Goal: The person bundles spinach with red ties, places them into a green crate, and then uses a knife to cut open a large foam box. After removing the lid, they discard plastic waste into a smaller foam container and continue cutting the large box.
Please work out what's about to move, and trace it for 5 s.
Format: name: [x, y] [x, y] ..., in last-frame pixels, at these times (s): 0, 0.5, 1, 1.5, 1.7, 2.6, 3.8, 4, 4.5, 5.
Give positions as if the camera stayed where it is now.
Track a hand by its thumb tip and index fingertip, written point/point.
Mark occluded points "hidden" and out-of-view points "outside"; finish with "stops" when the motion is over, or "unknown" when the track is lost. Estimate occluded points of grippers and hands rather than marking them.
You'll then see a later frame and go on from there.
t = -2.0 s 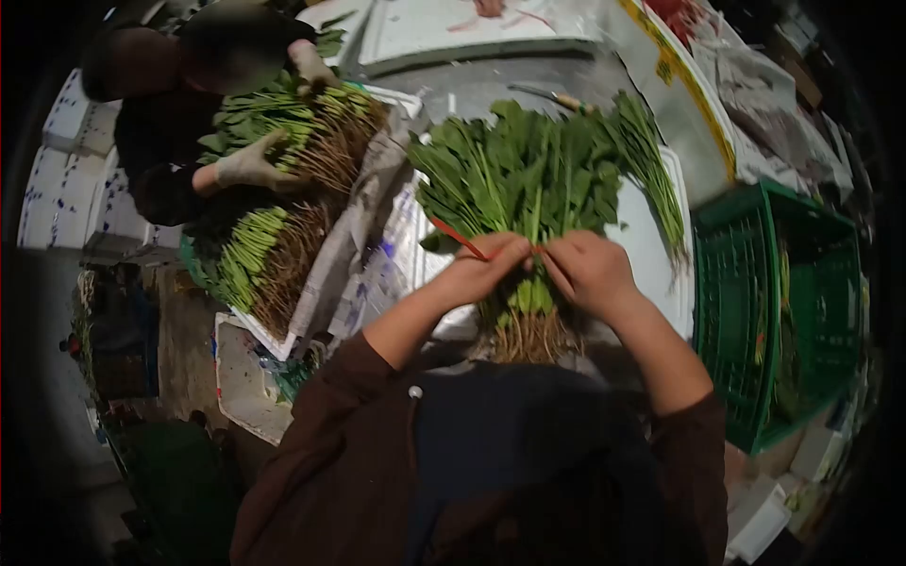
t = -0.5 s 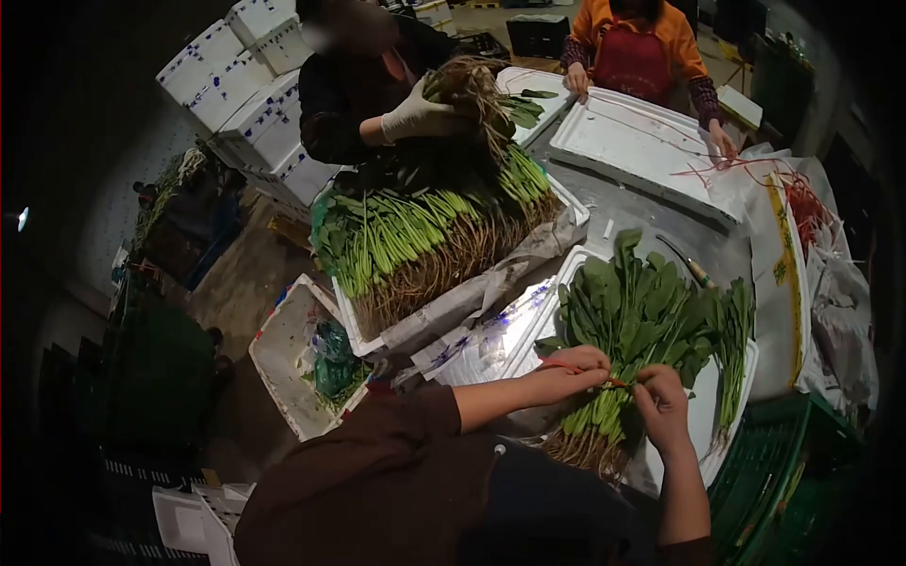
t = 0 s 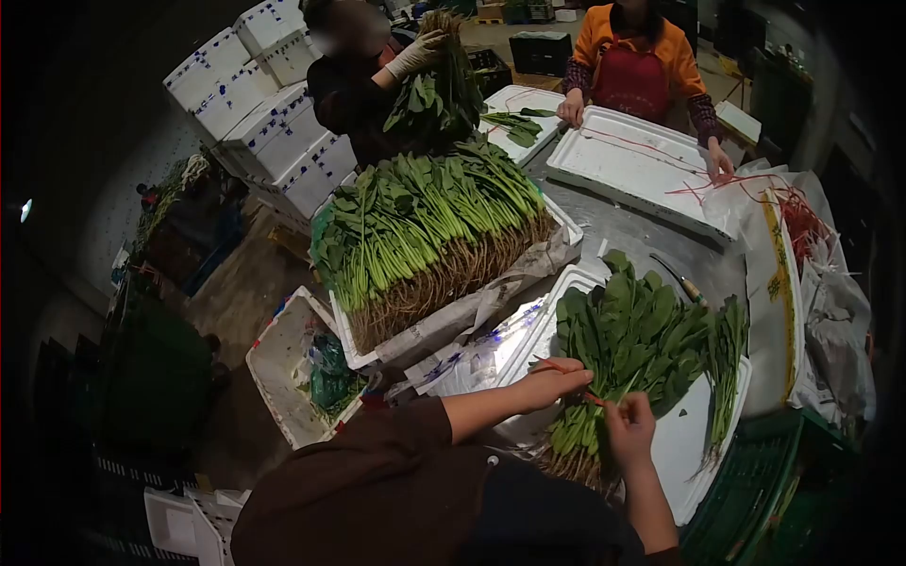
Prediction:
large spinach bundle: [616, 365] [624, 363] [627, 367] [631, 365] [638, 361] [628, 370] [640, 379] [643, 372] [636, 375] [629, 380]
red tie: [595, 399] [631, 399] [634, 398] [632, 405] [654, 398] [616, 419] [624, 420] [622, 419] [609, 425] [618, 404]
left hand: [590, 375]/[573, 391] [619, 417]/[621, 405] [622, 410]/[616, 410] [619, 416]/[611, 411] [608, 421]/[609, 409] [611, 414]/[604, 408] [618, 407]/[623, 405] [617, 407]/[622, 405] [621, 406]/[624, 403] [595, 399]/[583, 397]
right hand: [612, 404]/[620, 411] [641, 399]/[635, 397] [641, 399]/[639, 393] [653, 385]/[643, 384] [629, 389]/[626, 380] [626, 416]/[629, 412] [631, 408]/[628, 399] [633, 404]/[630, 394] [633, 403]/[635, 394] [640, 419]/[642, 413]

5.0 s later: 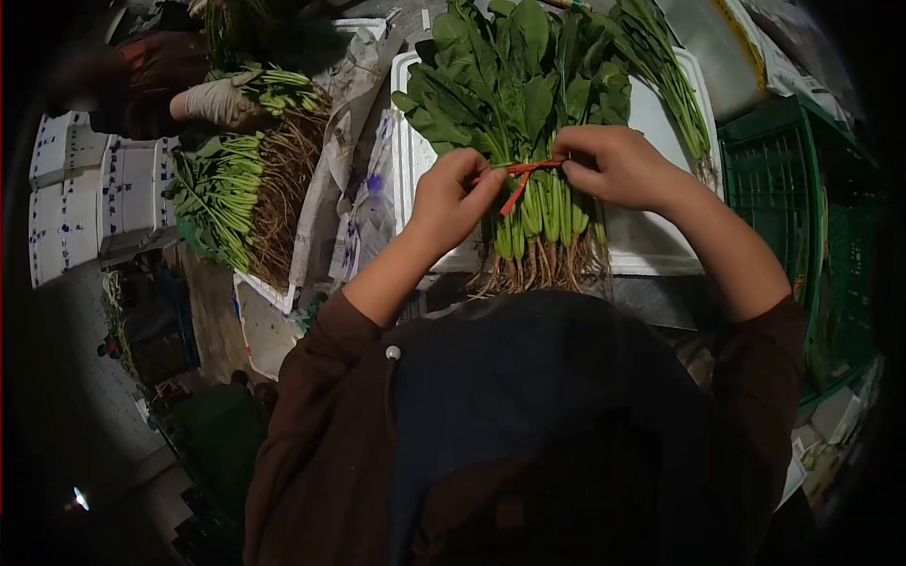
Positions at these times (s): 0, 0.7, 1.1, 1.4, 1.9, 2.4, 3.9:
large spinach bundle: [524, 130] [529, 131] [532, 133] [536, 120] [515, 67] [657, 65] [571, 148]
red tie: [529, 167] [534, 169] [529, 167] [526, 152] [473, 170] [567, 226] [579, 179]
left hand: [498, 177]/[481, 184] [502, 164]/[489, 180] [477, 177]/[475, 181] [489, 156]/[506, 159] [451, 158]/[463, 148] [505, 149]/[582, 116] [558, 191]/[530, 210]
right hand: [572, 171]/[571, 162] [565, 164]/[578, 162] [610, 162]/[613, 164] [558, 161]/[545, 165] [520, 216]/[534, 168] [739, 304]/[683, 197] [617, 184]/[637, 193]

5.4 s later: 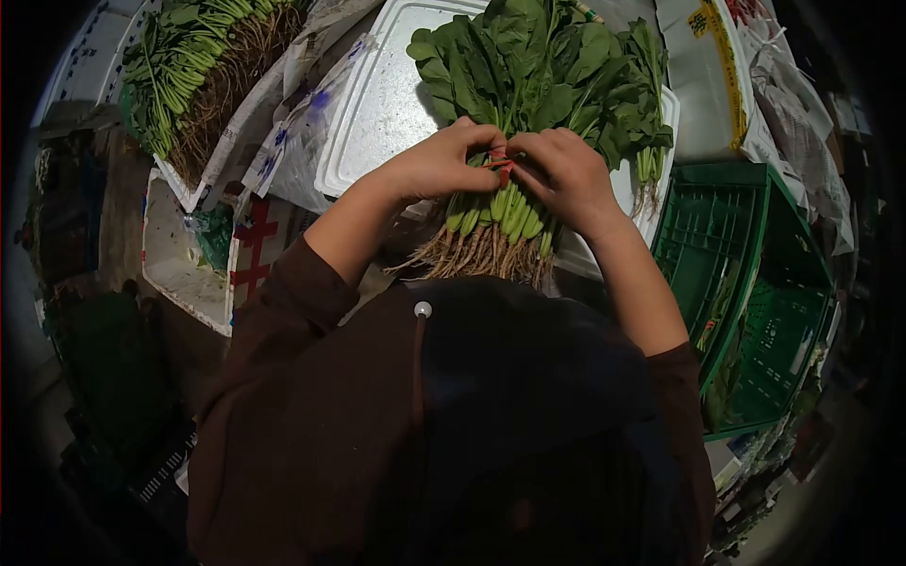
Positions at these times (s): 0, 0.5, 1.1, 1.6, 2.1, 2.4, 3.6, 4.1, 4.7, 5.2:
large spinach bundle: [517, 113] [527, 116] [521, 110] [529, 120] [541, 119] [545, 126] [567, 100] [567, 112] [563, 106] [569, 125]
red tie: [503, 164] [518, 154] [542, 163] [516, 143] [535, 147] [517, 143] [601, 162] [590, 174] [571, 167] [551, 192]
left hand: [496, 186]/[494, 165] [527, 177]/[517, 151] [541, 175]/[543, 159] [532, 165]/[525, 159] [532, 161]/[530, 154] [517, 142]/[527, 148] [564, 185]/[562, 162] [555, 179]/[538, 180] [552, 185]/[539, 174] [536, 183]/[534, 179]
right hand: [519, 166]/[516, 146] [536, 159]/[540, 153] [559, 121]/[556, 118] [602, 119]/[594, 99] [578, 130]/[556, 133] [602, 129]/[564, 143] [582, 161]/[570, 149] [585, 161]/[576, 149] [607, 147]/[592, 156] [578, 212]/[571, 220]

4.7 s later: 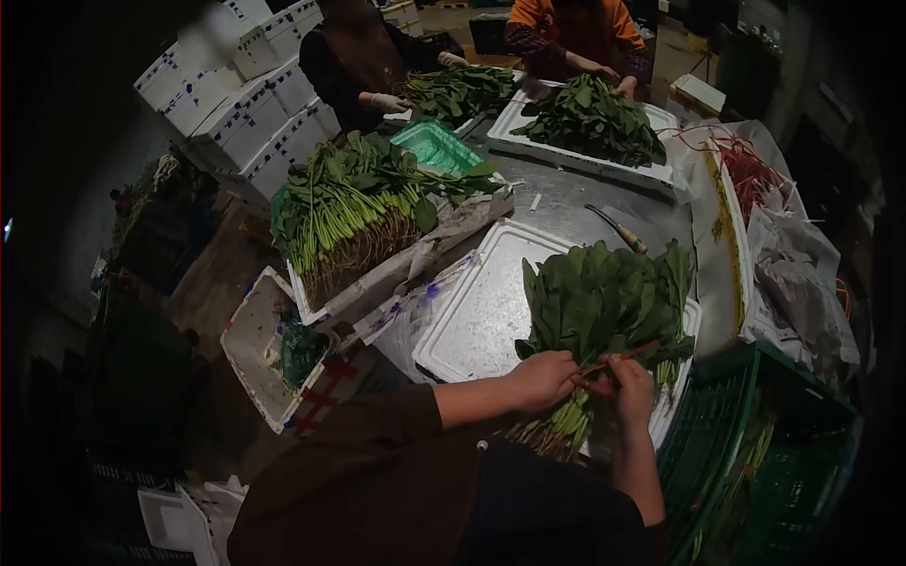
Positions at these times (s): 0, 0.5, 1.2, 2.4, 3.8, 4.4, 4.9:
large spinach bundle: [592, 328] [594, 341] [599, 329] [585, 330] [574, 287] [784, 379] hidden
red tie: [592, 371] [576, 388] [577, 374] [569, 372] [527, 344] [754, 424] hidden
left hand: [578, 383]/[571, 376] [567, 381]/[567, 379] [568, 378]/[581, 371] [564, 368]/[542, 371] [495, 334]/[505, 328] [730, 406]/[751, 381] [732, 504]/[751, 479]
right hand: [616, 355]/[606, 362] [591, 401]/[587, 408] [588, 375]/[585, 365] [579, 380]/[580, 386] [578, 383]/[579, 351] [781, 468]/[789, 406] unknown

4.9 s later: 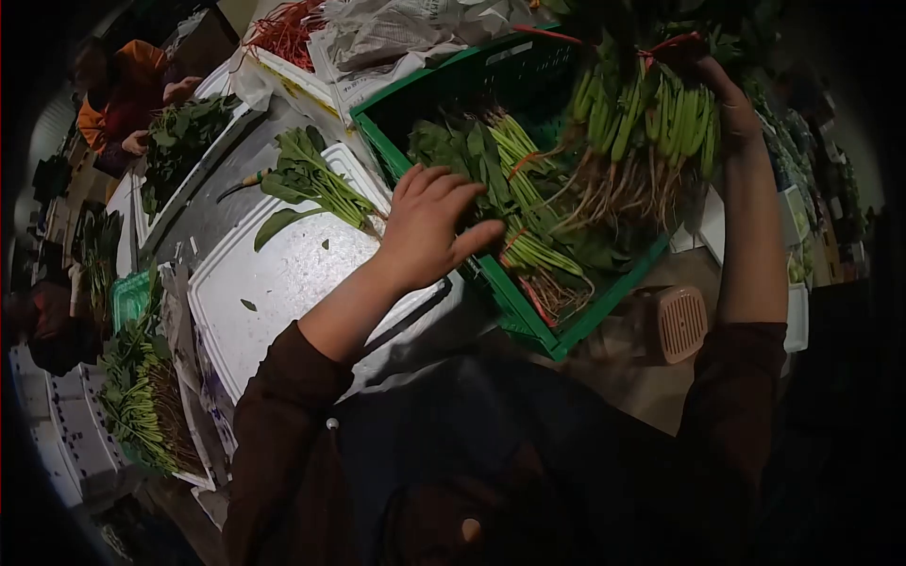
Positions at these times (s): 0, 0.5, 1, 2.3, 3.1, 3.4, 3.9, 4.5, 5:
large spinach bundle: [644, 64] [563, 125] [562, 137] hidden hidden hidden hidden hidden hidden
small spinach bunch: [319, 184] [319, 184] [319, 184] [319, 184] [270, 227] [265, 262] stops
red tie: hidden hidden hidden hidden hidden hidden hidden [211, 69] [208, 316]
left hand: [490, 221]/[481, 182] [487, 223]/[476, 201] [486, 222]/[474, 202] [390, 321]/[385, 298] [259, 403]/[245, 387] [259, 388]/[242, 373] [258, 381]/[243, 368] [259, 380]/[243, 366] [233, 373]/[227, 349]
right hand: [697, 52]/[678, 53] [583, 150]/[603, 119] [571, 180]/[577, 133] [357, 119]/[361, 95] [272, 268]/[287, 237] [242, 144]/[249, 116] [258, 46]/[272, 37] [219, 73]/[210, 69] [210, 416]/[193, 417]

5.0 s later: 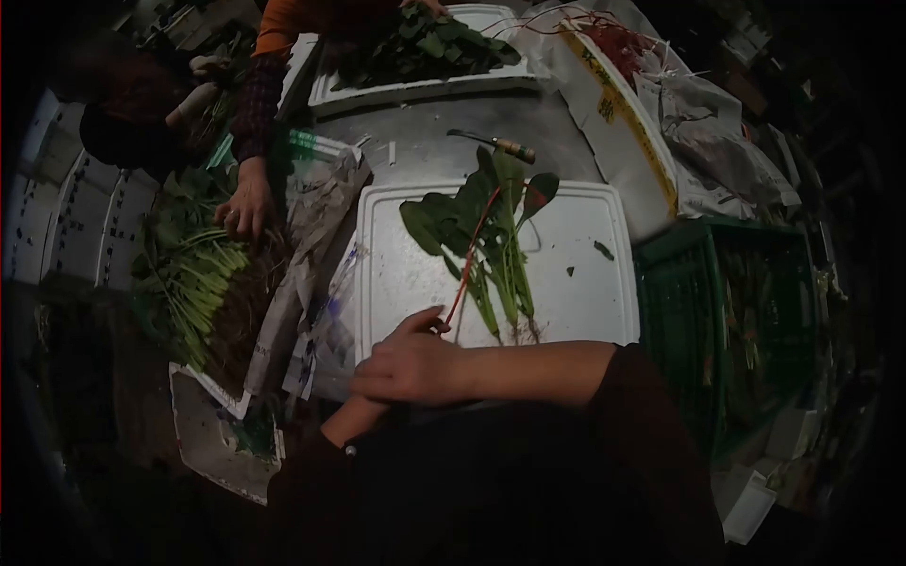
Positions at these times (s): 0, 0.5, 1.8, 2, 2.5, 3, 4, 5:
small spinach bunch: [488, 238] [488, 238] [524, 219] [675, 177] [579, 193] [432, 262] [365, 240] hidden
red tie: [464, 276] [386, 338] [461, 334] [489, 282] [450, 278] [418, 276] stops
thick handful of loose spinach: hidden hidden hidden hidden hidden [193, 298] [187, 289] [160, 271]
left hand: [428, 346]/[425, 311] [298, 347]/[330, 343] [390, 316]/[401, 332] [409, 271]/[419, 287] [407, 283]/[418, 294] [340, 328]/[367, 350] [198, 310]/[203, 323] [155, 273]/[175, 276]
right hand: [388, 391]/[362, 383] [472, 364]/[468, 363] [548, 250]/[547, 248] [664, 204]/[660, 203] [543, 269]/[554, 258] [420, 260]/[432, 231] [201, 263]/[230, 273] [166, 252]/[177, 276]

